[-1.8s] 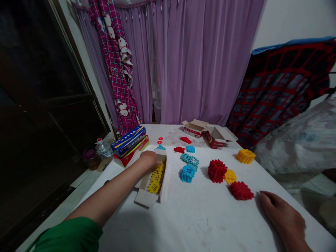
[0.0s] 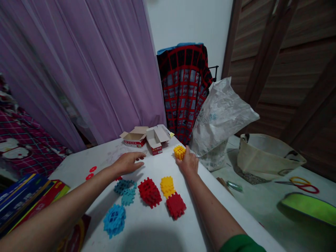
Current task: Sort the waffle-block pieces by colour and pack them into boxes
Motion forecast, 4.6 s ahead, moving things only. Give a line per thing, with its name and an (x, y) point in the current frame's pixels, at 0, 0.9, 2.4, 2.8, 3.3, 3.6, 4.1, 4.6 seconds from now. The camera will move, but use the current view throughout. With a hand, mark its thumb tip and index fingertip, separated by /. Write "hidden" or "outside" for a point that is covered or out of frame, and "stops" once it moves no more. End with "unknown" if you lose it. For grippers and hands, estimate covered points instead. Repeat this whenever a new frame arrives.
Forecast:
stack of yellow waffle blocks: (180, 152) (211, 211) outside outside outside outside outside outside
left hand: (142, 164)/(146, 158) (101, 234)/(116, 210) outside/(132, 226) outside/(108, 229) outside/(50, 235) outside/(61, 224) outside outside/(129, 246)
right hand: (178, 158)/(187, 147) (208, 219)/(220, 196) outside/(150, 220) outside/(150, 222) outside/(152, 222) outside/(152, 223) outside/(150, 227) outside/(150, 228)

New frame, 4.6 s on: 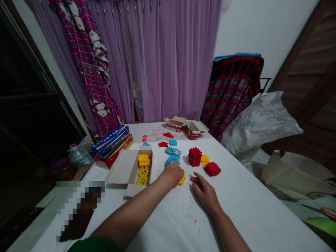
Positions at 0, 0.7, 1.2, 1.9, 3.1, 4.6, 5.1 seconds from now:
small stack of yellow waffle blocks: (181, 178) (145, 168) stops
yellow waffle block with window grid: hidden (179, 179) (179, 179) (179, 179) (182, 182) (142, 183) (142, 181)
left hand: (179, 178)/(182, 175) (142, 175)/(143, 167) (141, 167)/(143, 168) (140, 175)/(141, 173) (180, 185)/(184, 177) (138, 178)/(145, 180) (137, 176)/(141, 180)
right hand: (194, 183)/(193, 173) (193, 183)/(193, 174) (193, 183)/(192, 175) (194, 184)/(192, 176) (196, 184)/(192, 175) (195, 184)/(192, 177) (209, 170)/(207, 166)

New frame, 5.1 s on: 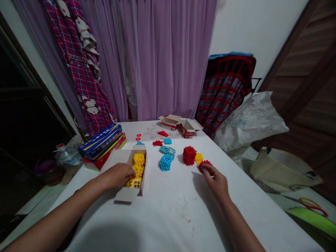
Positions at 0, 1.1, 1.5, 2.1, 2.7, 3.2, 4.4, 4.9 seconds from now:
flat yellow waffle block: (199, 158) (204, 154) (214, 157) (213, 155) (213, 158) (223, 157) (213, 157) (221, 151)
left hand: (128, 178)/(134, 181) (127, 177)/(131, 176) (138, 182)/(141, 179) unknown
right hand: (203, 169)/(201, 165) (203, 155)/(203, 152) (213, 162)/(219, 152) (210, 160)/(213, 153) (211, 161)/(212, 156) (236, 156)/(231, 154) (238, 153)/(235, 155) (235, 154)/(232, 155)

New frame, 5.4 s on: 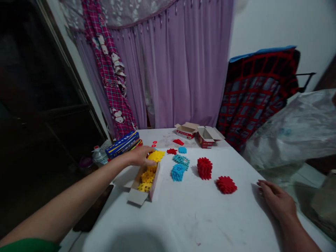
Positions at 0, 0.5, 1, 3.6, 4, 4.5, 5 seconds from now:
stack of yellow waffle blocks: (152, 163) (152, 163) (152, 163) hidden (152, 176) stops
small stack of yellow waffle blocks: (148, 177) (148, 177) (148, 177) hidden (139, 182) (141, 182) (143, 180)
yellow waffle block with window grid: (145, 187) (145, 187) (145, 187) hidden (126, 183) (132, 182) (134, 180)
flat yellow waffle block: (156, 156) (152, 170) (148, 173) hidden (136, 179) (140, 178) (142, 178)
left hand: (155, 164)/(156, 156) (149, 179)/(148, 169) (143, 179)/(145, 167) unknown

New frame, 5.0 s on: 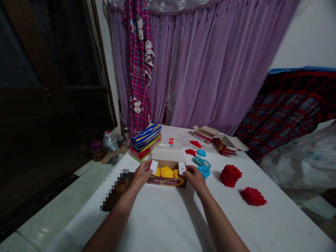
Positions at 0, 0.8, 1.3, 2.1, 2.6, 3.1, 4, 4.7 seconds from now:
left hand: (152, 171)/(151, 162) (150, 168)/(151, 165) (150, 169)/(150, 165) (147, 172)/(149, 161) (153, 171)/(152, 157) (153, 168)/(155, 159) (154, 176)/(156, 165) (160, 179)/(164, 164)
right hand: (185, 172)/(184, 167) (186, 150)/(184, 148) (185, 147)/(183, 147) (189, 177)/(184, 174) (189, 174)/(185, 171) (187, 169)/(185, 163) (187, 178)/(181, 172) (196, 183)/(191, 176)

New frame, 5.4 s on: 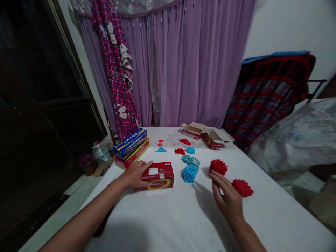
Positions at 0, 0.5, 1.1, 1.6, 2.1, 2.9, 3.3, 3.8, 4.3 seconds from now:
red cardboard box with gold swirl: (156, 176) (170, 135) (173, 136) (170, 137) stops
empty open red cardboard box: (215, 139) (215, 139) (215, 139) (215, 139) (216, 137) (221, 139) (196, 134) (154, 168) (156, 166)
left hand: (148, 184)/(152, 162) (170, 138)/(163, 128) (175, 139)/(168, 133) (177, 150)/(177, 147) (172, 153)/(170, 152) (172, 154)/(171, 152) (153, 153)/(153, 153) (126, 175)/(129, 172) (160, 203)/(162, 208)
right hand: (214, 183)/(208, 175) (257, 185)/(258, 179) (258, 185)/(259, 180) (263, 182)/(261, 180) (227, 142)/(225, 142) (223, 140)/(222, 142) (215, 145)/(210, 145) (174, 165)/(170, 168) (183, 182)/(176, 180)

